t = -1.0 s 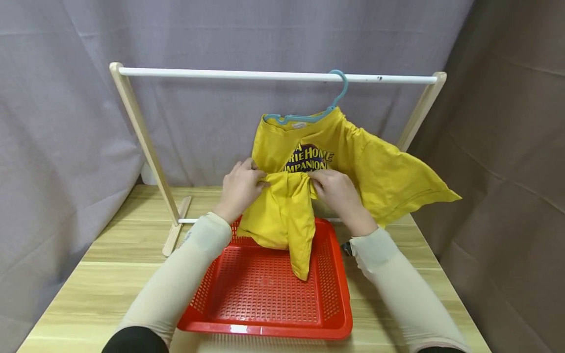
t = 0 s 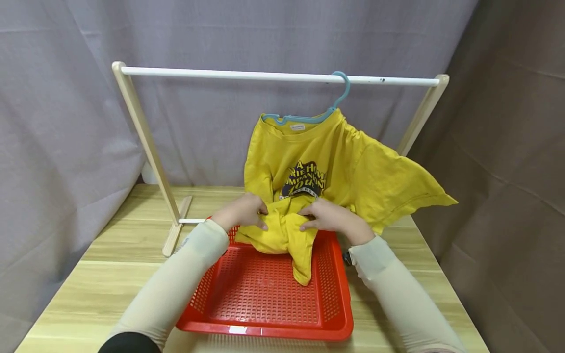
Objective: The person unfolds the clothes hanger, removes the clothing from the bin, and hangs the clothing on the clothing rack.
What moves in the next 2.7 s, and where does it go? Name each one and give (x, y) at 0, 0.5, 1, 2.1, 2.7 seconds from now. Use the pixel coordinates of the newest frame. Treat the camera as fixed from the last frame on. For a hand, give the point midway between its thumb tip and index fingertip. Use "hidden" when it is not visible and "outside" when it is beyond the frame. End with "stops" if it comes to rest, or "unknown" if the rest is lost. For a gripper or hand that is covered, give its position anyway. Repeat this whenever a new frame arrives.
left hand: (278, 221) (270, 217) (270, 198) (275, 197) (267, 194)
right hand: (308, 226) (311, 220) (311, 202) (307, 199) (304, 196)

